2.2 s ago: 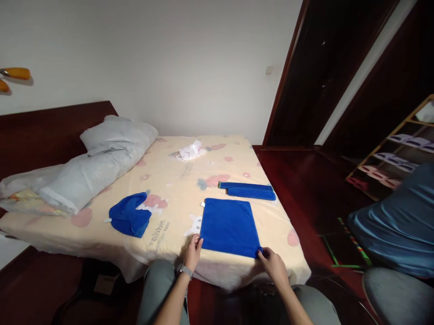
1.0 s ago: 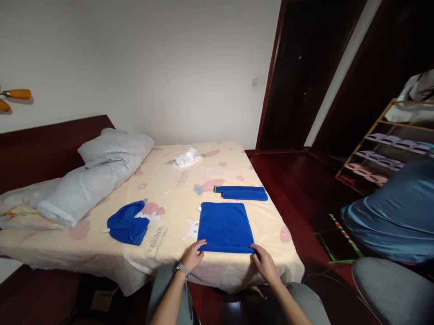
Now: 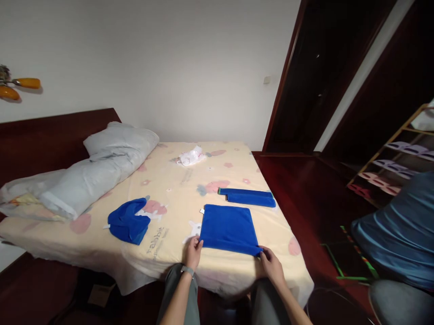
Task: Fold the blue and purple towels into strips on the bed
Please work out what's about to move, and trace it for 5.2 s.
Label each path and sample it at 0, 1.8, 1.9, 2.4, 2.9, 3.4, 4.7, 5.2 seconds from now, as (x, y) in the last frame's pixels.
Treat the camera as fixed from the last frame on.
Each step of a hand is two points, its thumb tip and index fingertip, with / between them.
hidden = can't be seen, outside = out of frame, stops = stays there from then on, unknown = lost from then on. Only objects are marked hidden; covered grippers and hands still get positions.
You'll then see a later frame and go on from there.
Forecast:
left hand: (203, 239)/(201, 238) (202, 239)/(200, 237) (202, 239)/(200, 236) (199, 239)/(198, 235) (196, 251)/(198, 247) (225, 266)/(230, 252) (202, 236)/(202, 233) unknown

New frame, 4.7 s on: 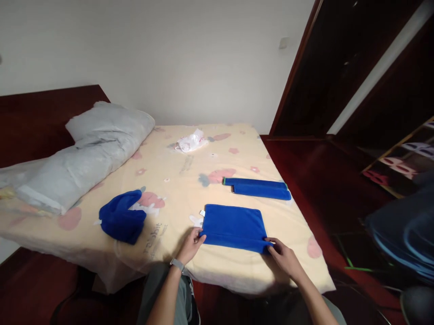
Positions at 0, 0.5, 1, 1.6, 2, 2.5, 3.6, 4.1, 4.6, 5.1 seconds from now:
blue towel with white tag: (235, 228) (236, 228) (234, 230) (234, 246) (233, 245) (232, 243) (233, 234) (235, 241) (234, 238) (236, 228)
right hand: (269, 245)/(265, 240) (266, 246)/(267, 239) (269, 243)/(271, 240) (271, 260)/(270, 259) (260, 270)/(254, 253) (256, 272)/(249, 253) (267, 242)/(266, 237) (272, 249)/(272, 240) (267, 254)/(261, 238) (264, 231)/(264, 233)

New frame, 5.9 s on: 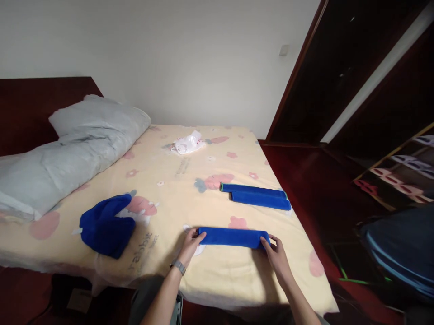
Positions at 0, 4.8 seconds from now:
blue towel with white tag: (233, 237) (266, 212)
blue towel with white tag: (106, 227) outside

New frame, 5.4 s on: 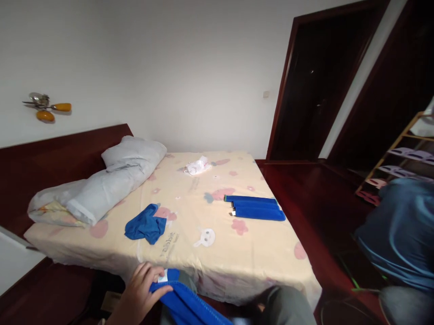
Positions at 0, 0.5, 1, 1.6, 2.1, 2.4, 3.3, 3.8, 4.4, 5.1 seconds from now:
blue towel with white tag: (193, 307) (247, 223) (238, 239) (238, 250) (238, 256) (240, 253) (243, 259) (239, 257) (221, 243) (203, 247)
left hand: (164, 284)/(162, 279) (167, 200)/(169, 197) (172, 256)/(177, 254) (169, 267)/(172, 265) (186, 219)/(184, 221) (186, 215)/(185, 217) (241, 243)/(242, 243) (329, 289)/(330, 274) (213, 253)/(215, 253) (172, 256)/(174, 264)

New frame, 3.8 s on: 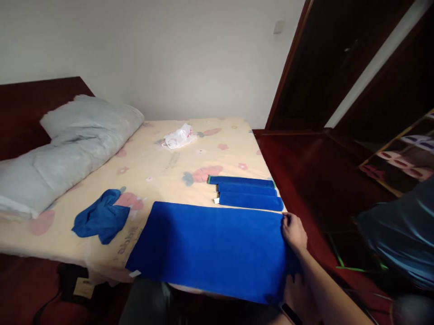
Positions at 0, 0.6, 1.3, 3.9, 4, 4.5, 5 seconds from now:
blue towel with white tag: (217, 250) (191, 247) (168, 248) (213, 263) (213, 243) stops
left hand: (324, 302)/(329, 284) (175, 267)/(179, 262) (122, 267)/(128, 273) (175, 206)/(173, 207) (188, 196)/(185, 199) (179, 211)/(182, 210) (171, 268)/(170, 273)
right hand: (284, 216)/(283, 214) (198, 194)/(198, 195) (148, 206)/(155, 208) (259, 221)/(253, 215) (244, 199)/(240, 198) (248, 222)/(245, 219) (246, 280)/(251, 280)

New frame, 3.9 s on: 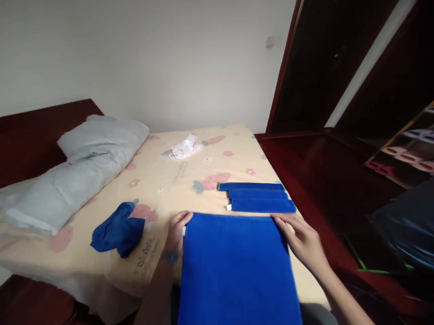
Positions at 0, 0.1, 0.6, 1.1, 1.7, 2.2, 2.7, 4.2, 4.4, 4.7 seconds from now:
blue towel with white tag: (237, 269) (232, 250) (232, 251) (230, 250) (230, 252) (230, 258) (230, 251) stops
left hand: (194, 214)/(192, 216) (204, 204)/(200, 208) (196, 220)/(197, 219) (192, 278)/(192, 283) (191, 287)/(195, 286) (195, 298)/(196, 287) (194, 283)/(195, 278) (195, 273)/(194, 274) (194, 278)/(198, 272) (221, 301)/(226, 281)
right hand: (279, 224)/(272, 219) (259, 204)/(255, 203) (265, 227)/(261, 224) (270, 288)/(275, 288) (273, 303)/(268, 297) (279, 318)/(275, 307) (279, 292)/(275, 290) (271, 279)/(275, 286) (273, 282)/(276, 283) (258, 294)/(253, 273)

